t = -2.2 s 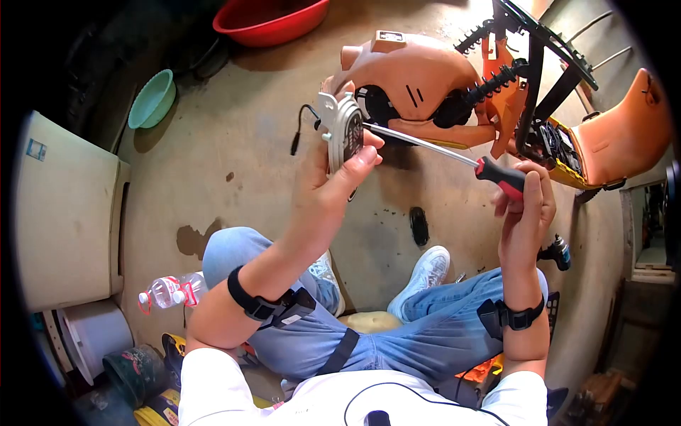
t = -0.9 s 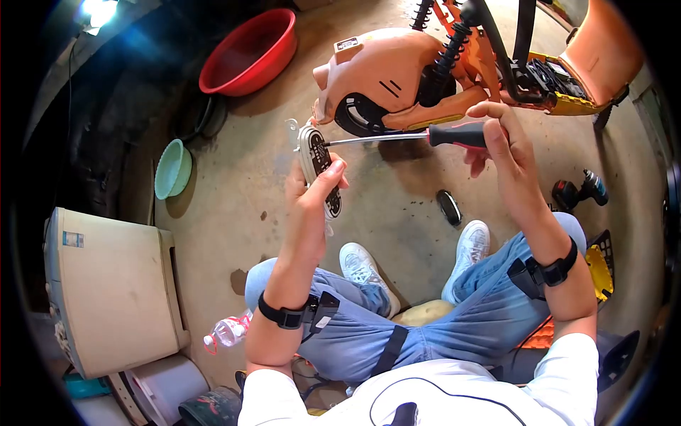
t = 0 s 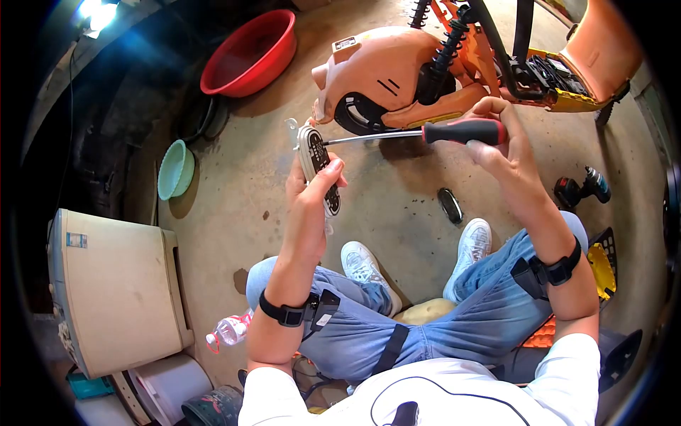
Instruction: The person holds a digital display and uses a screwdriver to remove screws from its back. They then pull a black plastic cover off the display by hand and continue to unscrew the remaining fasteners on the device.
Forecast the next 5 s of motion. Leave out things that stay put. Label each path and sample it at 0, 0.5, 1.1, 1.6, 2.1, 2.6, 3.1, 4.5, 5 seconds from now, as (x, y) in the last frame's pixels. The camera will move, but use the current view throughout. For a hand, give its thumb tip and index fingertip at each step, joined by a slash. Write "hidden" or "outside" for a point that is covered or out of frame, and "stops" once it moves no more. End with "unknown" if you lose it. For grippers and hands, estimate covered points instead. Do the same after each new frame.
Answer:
oval digital display with white housing: (318, 164) (317, 164) (316, 164) (314, 162) (313, 162) (313, 161) (314, 161) (326, 217) (312, 186)
red and black screwdriver: (415, 133) (414, 133) (413, 132) (412, 133) (411, 134) (412, 133) (412, 137) (429, 198) (432, 204)
left hand: (337, 160)/(320, 126) (335, 160)/(324, 129) (333, 159)/(327, 133) (333, 161)/(308, 126) (330, 159)/(311, 125) (330, 160)/(309, 125) (333, 160)/(310, 125) (310, 163)/(308, 134) (305, 172)/(291, 131)
right hand: (472, 132)/(475, 107) (475, 129)/(471, 102) (476, 128)/(473, 96) (473, 130)/(470, 105) (478, 127)/(470, 99) (469, 129)/(466, 104) (476, 141)/(467, 120) (439, 188)/(438, 189) (440, 198)/(441, 198)

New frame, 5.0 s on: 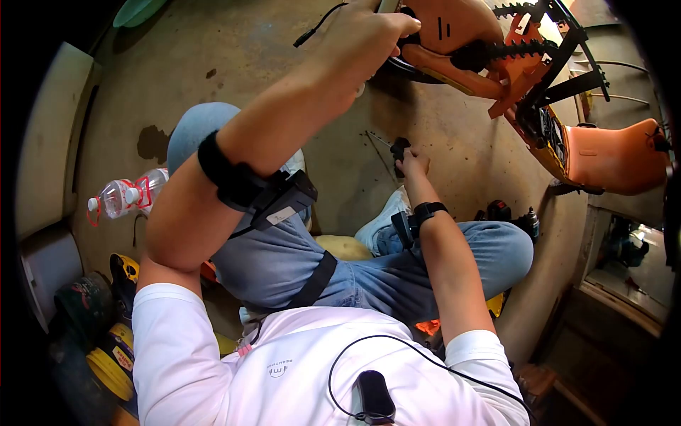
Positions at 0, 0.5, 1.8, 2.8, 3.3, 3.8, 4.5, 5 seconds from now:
oval digital display with white housing: (375, 39) (390, 0) outside outside (405, 20) (403, 13) (396, 11) (398, 11)
red and black screwdriver: (394, 147) (401, 128) (509, 83) (492, 76) (505, 80) (519, 79) (515, 77) (500, 78)
left hand: (422, 18)/outside (415, 21)/(409, 35) outside outside outside (431, 29)/outside (423, 25)/outside (423, 25)/outside
right hand: (404, 146)/(404, 147) (417, 123)/(415, 125) (583, 130)/(567, 108) (558, 114)/(534, 102) (558, 122)/(556, 106) (563, 126)/(566, 102) (562, 121)/(557, 97) (545, 117)/(541, 97)

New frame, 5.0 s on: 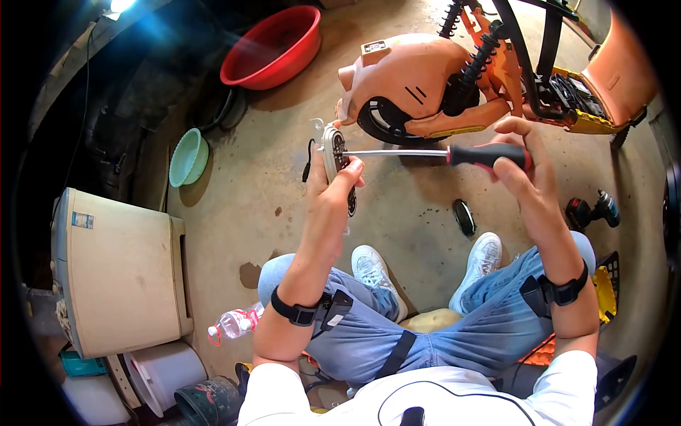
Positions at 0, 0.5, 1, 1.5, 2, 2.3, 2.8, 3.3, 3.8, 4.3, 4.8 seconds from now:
oval digital display with white housing: (336, 160) (337, 160) (338, 160) (336, 160) (336, 160) (335, 160) (336, 159) (298, 160) (320, 176) (326, 179) (331, 180)
red and black screwdriver: (438, 152) (440, 152) (441, 152) (440, 149) (440, 150) (440, 149) (442, 151) (447, 143) (435, 198) (445, 214) (441, 210)
left hand: (355, 161)/(338, 125) (357, 161)/(340, 125) (358, 160)/(339, 125) (358, 161)/(339, 127) (357, 159)/(338, 126) (355, 158)/(337, 126) (357, 158)/(338, 123) (319, 151)/(295, 131) (326, 157)/(326, 150) (329, 162)/(342, 162) (328, 158)/(339, 152)
right hand: (496, 158)/(495, 125) (505, 164)/(501, 113) (502, 157)/(496, 121) (515, 150)/(504, 111) (505, 148)/(500, 117) (503, 149)/(498, 119) (509, 169)/(496, 133) (502, 157)/(494, 133) (445, 190)/(446, 182) (450, 206)/(452, 206) (448, 199)/(451, 200)

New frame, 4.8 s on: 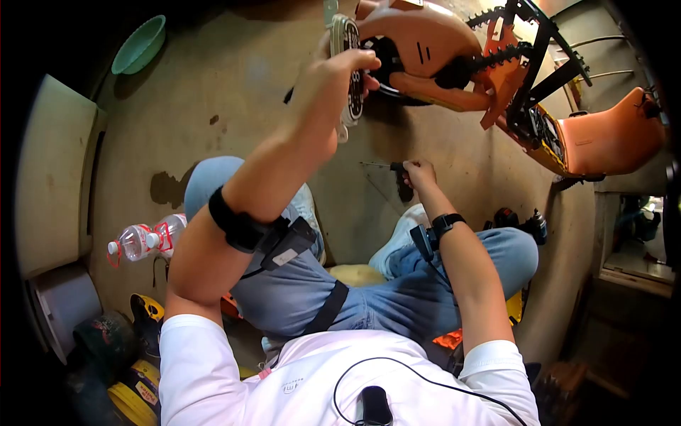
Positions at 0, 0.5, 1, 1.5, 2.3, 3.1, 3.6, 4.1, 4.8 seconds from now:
oval digital display with white housing: (350, 72) (388, 88) (409, 88) (412, 84) (397, 65) (398, 66) (387, 77) (398, 91) (404, 103)
red and black screwdriver: (393, 166) (430, 123) (442, 138) (441, 130) (438, 195) (420, 172) (445, 112) (473, 156) (463, 135)
black oval plastic cover: (404, 185) (404, 185) (404, 185) (404, 185) (404, 185) (408, 181) (425, 117) (446, 100) (432, 111)
left hand: (366, 48)/(373, 51) (410, 63)/(415, 78) (427, 67)/(424, 75) (426, 61)/(426, 67) (410, 52)/(404, 53) (415, 51)/(412, 56) (405, 54)/(405, 58) (414, 89)/(412, 75) (422, 105)/(422, 86)
right hand: (404, 158)/(405, 161) (458, 105)/(448, 120) (468, 107)/(463, 115) (434, 127)/(437, 130) (413, 176)/(414, 176) (415, 176)/(417, 171) (436, 115)/(440, 116) (459, 99)/(460, 100) (428, 121)/(443, 108)

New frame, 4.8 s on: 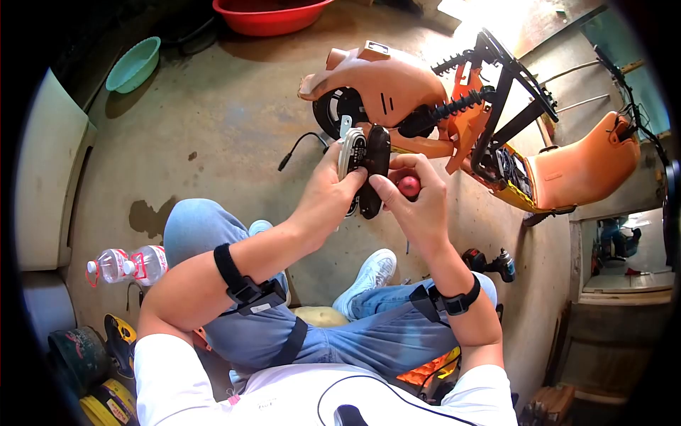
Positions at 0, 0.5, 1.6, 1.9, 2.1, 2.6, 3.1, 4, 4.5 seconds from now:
oval digital display with white housing: (352, 162) (357, 174) (357, 181) (348, 172) (346, 168) (334, 156) (338, 147) (332, 149) (348, 171)
red and black screwdriver: (409, 190) (405, 191) (413, 185) (425, 201) (421, 206) (397, 180) (403, 178) (421, 174) (472, 185)
black oval plastic cover: (375, 170) (369, 179) (380, 177) (385, 169) (393, 168) (383, 189) (374, 221) stops
left hand: (368, 163)/(371, 144) (364, 171)/(377, 148) (356, 163)/(377, 155) (347, 152)/(370, 151) (343, 147)/(369, 149) (340, 132)/(349, 134) (344, 123)/(353, 127) (339, 128)/(344, 132) (360, 154)/(363, 154)
right hand: (374, 178)/(391, 164) (363, 186)/(393, 139) (383, 174)/(394, 133) (408, 164)/(405, 149) (405, 164)/(401, 151) (393, 181)/(394, 176) (382, 215)/(383, 211) (461, 124)/(444, 131) (561, 194)/(533, 175)

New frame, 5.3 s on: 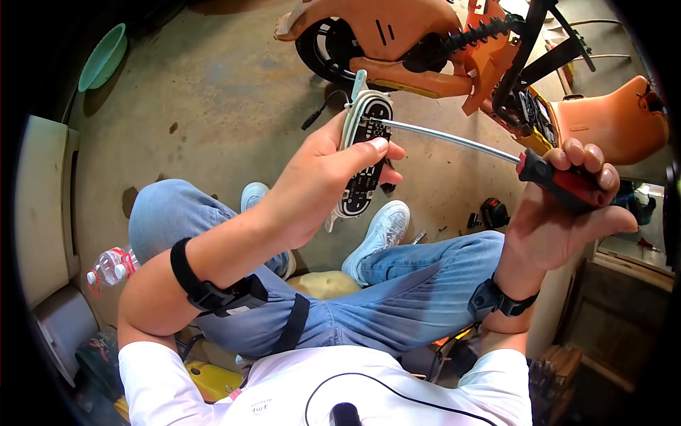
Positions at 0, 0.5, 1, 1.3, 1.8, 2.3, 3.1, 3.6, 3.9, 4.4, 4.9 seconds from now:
oval digital display with white housing: (364, 154) (359, 156) (358, 155) (344, 134) (298, 82) (280, 52) (285, 52) (287, 53) (283, 52) (289, 54) (288, 57)
red and black screwdriver: (505, 155) (501, 159) (493, 163) (472, 141) (433, 107) (429, 92) (426, 88) (435, 94) (428, 90) (433, 98) (427, 93)
left hand: (387, 136)/(387, 122) (383, 137)/(385, 127) (380, 135)/(381, 135) (365, 118)/(365, 122) (321, 83)/(328, 89) (301, 59)/(299, 35) (303, 64)/(303, 40) (305, 64)/(304, 41) (309, 57)/(303, 37) (308, 63)/(303, 41) (306, 69)/(303, 48)
right hand: (627, 248)/(603, 182) (625, 254)/(602, 188) (615, 267)/(594, 191) (616, 237)/(584, 135) (538, 146)/(532, 90) (540, 141)/(519, 90) (555, 125)/(520, 84) (539, 128)/(520, 96) (542, 123)/(514, 86) (532, 122)/(513, 96) (519, 128)/(504, 90)

